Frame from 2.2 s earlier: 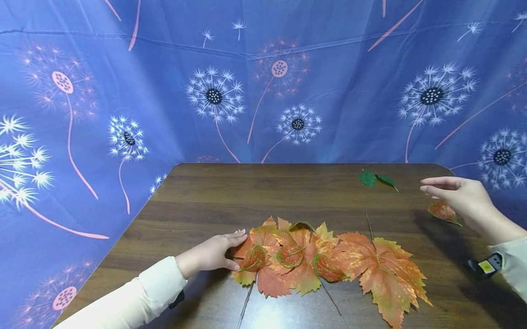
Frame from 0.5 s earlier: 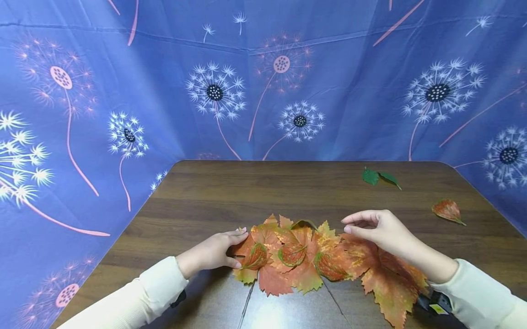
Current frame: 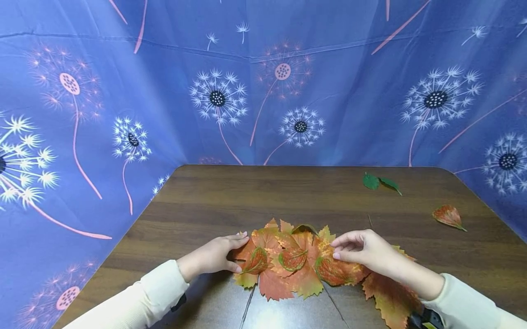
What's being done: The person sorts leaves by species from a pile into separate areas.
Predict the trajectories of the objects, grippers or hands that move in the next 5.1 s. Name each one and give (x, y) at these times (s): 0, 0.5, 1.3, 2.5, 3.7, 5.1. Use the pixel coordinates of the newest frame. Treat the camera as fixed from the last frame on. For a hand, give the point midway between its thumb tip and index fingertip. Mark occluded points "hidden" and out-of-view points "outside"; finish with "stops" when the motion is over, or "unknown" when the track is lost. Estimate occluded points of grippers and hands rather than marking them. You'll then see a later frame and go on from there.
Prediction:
small orange leaf with green edge: (330, 271) (330, 271) (327, 268) (336, 246) (355, 227) (371, 218)
right hand: (339, 252) (336, 268) (337, 264) (352, 243) (368, 222) (385, 215)

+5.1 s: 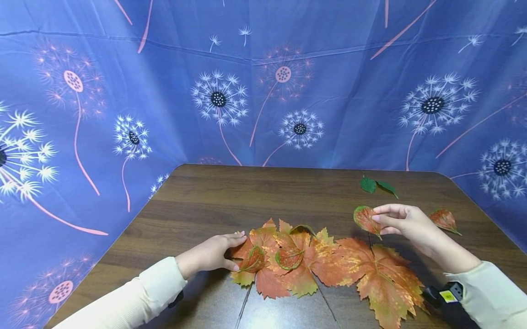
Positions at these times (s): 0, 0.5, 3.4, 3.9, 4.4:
small orange leaf with green edge: (367, 219) (382, 221) hidden hidden (427, 220)
right hand: (380, 216) (393, 219) unknown

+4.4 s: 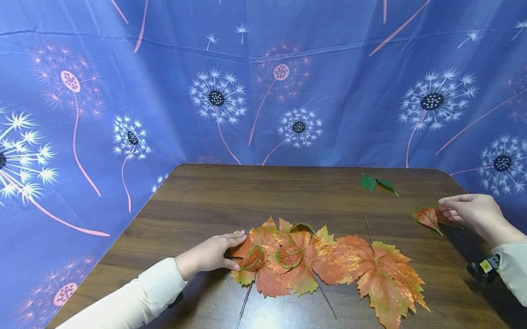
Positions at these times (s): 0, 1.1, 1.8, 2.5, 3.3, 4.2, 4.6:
right hand: (454, 202) (399, 193) (366, 189) (329, 202) (307, 224) (299, 252) (298, 255)

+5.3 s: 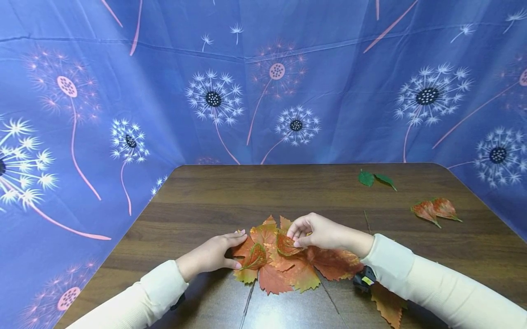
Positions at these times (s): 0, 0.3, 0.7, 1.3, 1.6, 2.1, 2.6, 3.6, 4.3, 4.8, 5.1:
small orange leaf with green veins: (288, 244) (289, 235) (288, 224) (293, 214) (299, 210) (312, 206) (326, 204) (341, 205) (344, 199) (351, 198) (363, 197)
right hand: (297, 246) (299, 239) (302, 229) (307, 222) (311, 219) (325, 214) (339, 212) (354, 215) (356, 209) (363, 207) (374, 206)

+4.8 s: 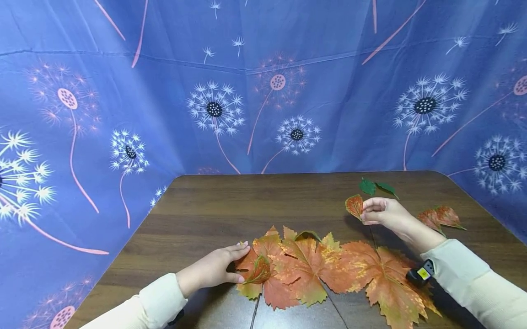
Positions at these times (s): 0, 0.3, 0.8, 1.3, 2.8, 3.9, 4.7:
small orange leaf with green veins: (355, 207) (366, 205) (387, 196) hidden (414, 217) stops
right hand: (366, 215) (377, 214) (399, 205) unknown

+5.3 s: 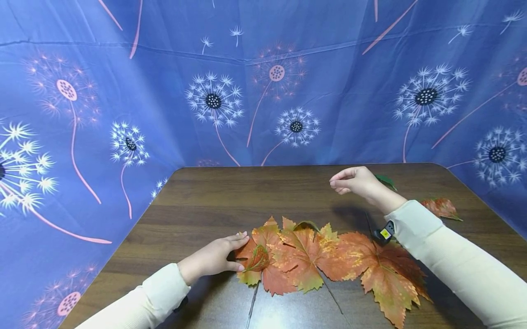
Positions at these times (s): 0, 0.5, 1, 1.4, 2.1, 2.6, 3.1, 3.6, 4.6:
small green and orange leaf: (306, 226) (306, 226) (306, 226) (306, 226) (303, 226) (306, 224) (304, 223) (304, 215) (312, 208)
right hand: (337, 184) (324, 188) (314, 208) (312, 217) (309, 226) (311, 228) (311, 224) (311, 218) (319, 210)

